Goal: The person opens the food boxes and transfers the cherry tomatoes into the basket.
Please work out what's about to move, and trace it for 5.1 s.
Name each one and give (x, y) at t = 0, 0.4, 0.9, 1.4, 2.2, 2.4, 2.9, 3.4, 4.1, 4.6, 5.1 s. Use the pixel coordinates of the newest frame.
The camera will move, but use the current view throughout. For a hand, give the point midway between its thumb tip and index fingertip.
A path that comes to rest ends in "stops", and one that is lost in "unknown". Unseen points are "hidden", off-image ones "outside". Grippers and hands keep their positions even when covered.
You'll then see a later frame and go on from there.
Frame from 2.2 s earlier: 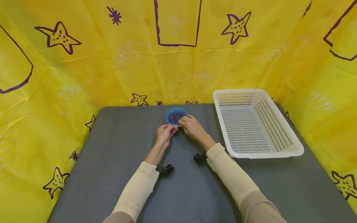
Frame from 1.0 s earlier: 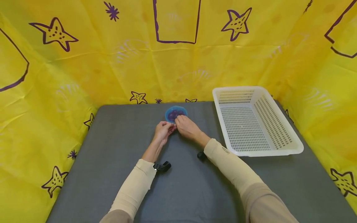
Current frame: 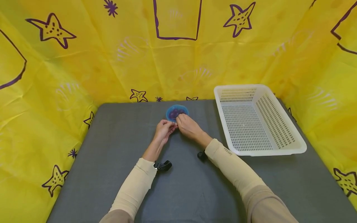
blue plastic lid: (177, 113) (177, 112) (175, 112) (175, 111) (174, 107) (174, 106) (181, 101) (190, 99) (193, 107) (194, 108) (193, 110)
right hand: (177, 121) (176, 120) (176, 119) (176, 117) (175, 106) (175, 101) (184, 93) (191, 90) (194, 97) (195, 98) (195, 101)

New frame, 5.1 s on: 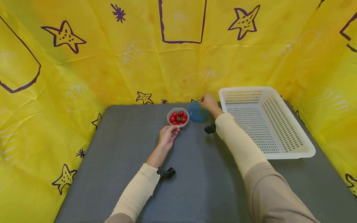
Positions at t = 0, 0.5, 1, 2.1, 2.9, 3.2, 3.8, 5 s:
blue plastic lid: (198, 112) (199, 116) (198, 119) stops
red cherry tomato: hidden hidden hidden hidden hidden hidden (181, 117) (194, 101)
right hand: (200, 103) (199, 109) (198, 113) (190, 106) (181, 114) (180, 119) (180, 121) (188, 105)

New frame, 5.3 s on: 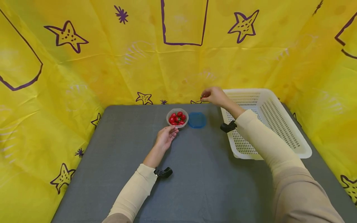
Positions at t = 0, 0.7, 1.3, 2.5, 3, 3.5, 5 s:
red cherry tomato: (205, 95) (228, 92) (229, 102) (228, 110) stops
right hand: (200, 98) (225, 94) (228, 105) (226, 98) (212, 94) (195, 102) (175, 120)

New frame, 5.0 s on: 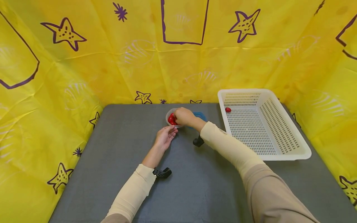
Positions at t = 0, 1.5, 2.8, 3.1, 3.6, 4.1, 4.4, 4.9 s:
red cherry tomato: hidden (176, 117) (183, 107) (190, 99) (211, 91) (229, 93) (233, 98) (233, 106)
right hand: (174, 120) (176, 121) (180, 107) (188, 99) (209, 91) (228, 93) (233, 98) (234, 107)

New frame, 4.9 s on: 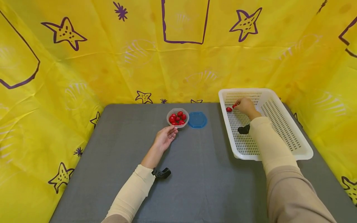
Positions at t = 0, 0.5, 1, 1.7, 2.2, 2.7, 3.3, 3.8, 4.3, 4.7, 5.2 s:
right hand: (235, 107) (234, 108) (235, 103) (219, 92) (205, 95) (191, 100) (177, 108) (171, 116) (169, 119) (168, 119) (170, 115)

